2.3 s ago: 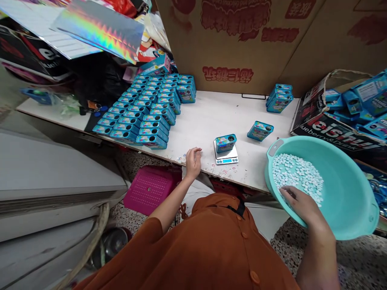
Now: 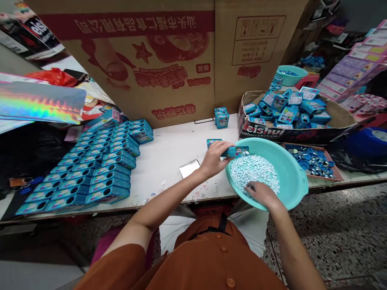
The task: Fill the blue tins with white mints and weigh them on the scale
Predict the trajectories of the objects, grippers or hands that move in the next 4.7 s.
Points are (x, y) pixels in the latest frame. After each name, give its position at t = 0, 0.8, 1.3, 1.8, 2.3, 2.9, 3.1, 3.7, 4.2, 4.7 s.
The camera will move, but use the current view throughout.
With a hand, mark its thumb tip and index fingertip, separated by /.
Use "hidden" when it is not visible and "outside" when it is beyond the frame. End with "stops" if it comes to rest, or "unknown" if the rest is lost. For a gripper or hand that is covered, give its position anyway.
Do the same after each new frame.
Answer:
blue mint tin: (236, 151) (183, 167) (187, 166) (188, 167) (187, 167) (223, 153) (231, 153) (213, 154) (187, 167) (186, 167)
left hand: (234, 157)/(236, 148) (186, 171)/(179, 166) (184, 176)/(173, 165) (173, 184)/(167, 178) (183, 178)/(174, 170) (219, 160)/(220, 150) (228, 157)/(229, 147) (214, 159)/(211, 151) (189, 172)/(184, 168) (175, 183)/(168, 175)

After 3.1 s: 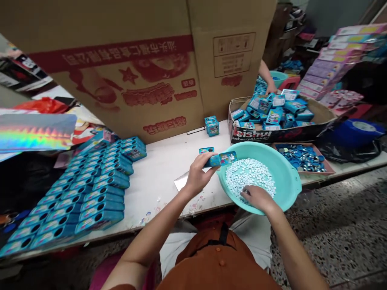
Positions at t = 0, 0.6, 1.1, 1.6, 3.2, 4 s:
blue mint tin: (221, 160) (205, 162) (181, 179) stops
left hand: (219, 165)/(218, 154) (206, 168)/(202, 160) (185, 183)/(179, 180) (171, 197)/(163, 189) (168, 198)/(167, 192) (164, 200)/(163, 194)
right hand: (242, 192)/(243, 194) (243, 193)/(244, 195) (243, 193)/(245, 197) (243, 193)/(245, 195) (244, 185)/(245, 191) (184, 171)/(182, 171)

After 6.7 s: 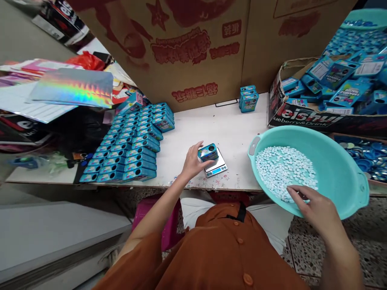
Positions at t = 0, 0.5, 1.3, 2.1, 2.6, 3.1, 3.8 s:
left hand: (211, 159)/(203, 143) (184, 171)/(181, 165) (185, 172)/(186, 167) stops
right hand: (291, 192)/(287, 190) (273, 171)/(274, 166) (262, 165)/(265, 172) (268, 150)/(263, 149) (208, 143)/(215, 146) (204, 148)/(210, 147) (207, 143)/(215, 146)

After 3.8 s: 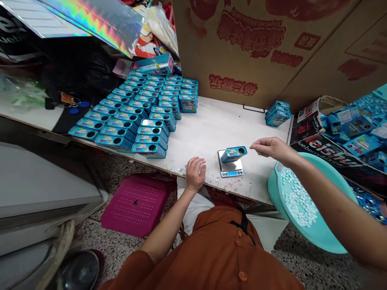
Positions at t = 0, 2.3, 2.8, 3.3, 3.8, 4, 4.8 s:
blue mint tin: (233, 154) (191, 103) (188, 107) stops
blue mint tin: (278, 117) (278, 117) (282, 113) (277, 128) (237, 151) (233, 152) (233, 153)
left hand: (204, 166)/(206, 163) (203, 107)/(203, 94) (284, 124)/(291, 114) (280, 129)/(282, 129) (242, 157)/(245, 147) (239, 158)/(240, 146) (200, 165)/(199, 158)
right hand: (250, 147)/(251, 151) (305, 195)/(294, 195) (299, 206)/(291, 205) unknown

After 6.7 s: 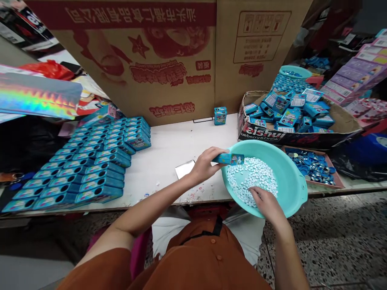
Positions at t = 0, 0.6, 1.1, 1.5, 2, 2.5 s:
blue mint tin: (229, 159) (180, 166) (184, 168) stops
left hand: (226, 164)/(227, 154) (183, 171)/(176, 167) (184, 180)/(171, 165) (176, 190)/(163, 177) (177, 188)/(166, 177) (177, 183)/(165, 172)
right hand: (252, 191)/(246, 192) (252, 192)/(249, 193) (252, 193)/(250, 193) (252, 193)/(250, 193) (251, 193)/(250, 194) (249, 183)/(249, 180)

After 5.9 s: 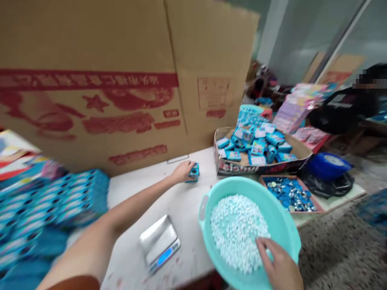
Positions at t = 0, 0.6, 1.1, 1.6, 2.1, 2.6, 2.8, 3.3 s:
blue mint tin: (192, 175) (185, 205) (178, 209) (147, 243) (151, 239) stops
blue mint tin: (195, 168) (192, 191) stops
left hand: (194, 181)/(196, 167) (185, 212)/(183, 196) (174, 217)/(172, 209) (146, 251)/(141, 239) (151, 249)/(141, 233) outside outside/(110, 289) (126, 285)/(117, 274)
right hand: (260, 248)/(256, 245) (261, 250)/(261, 247) (262, 251)/(263, 246) stops

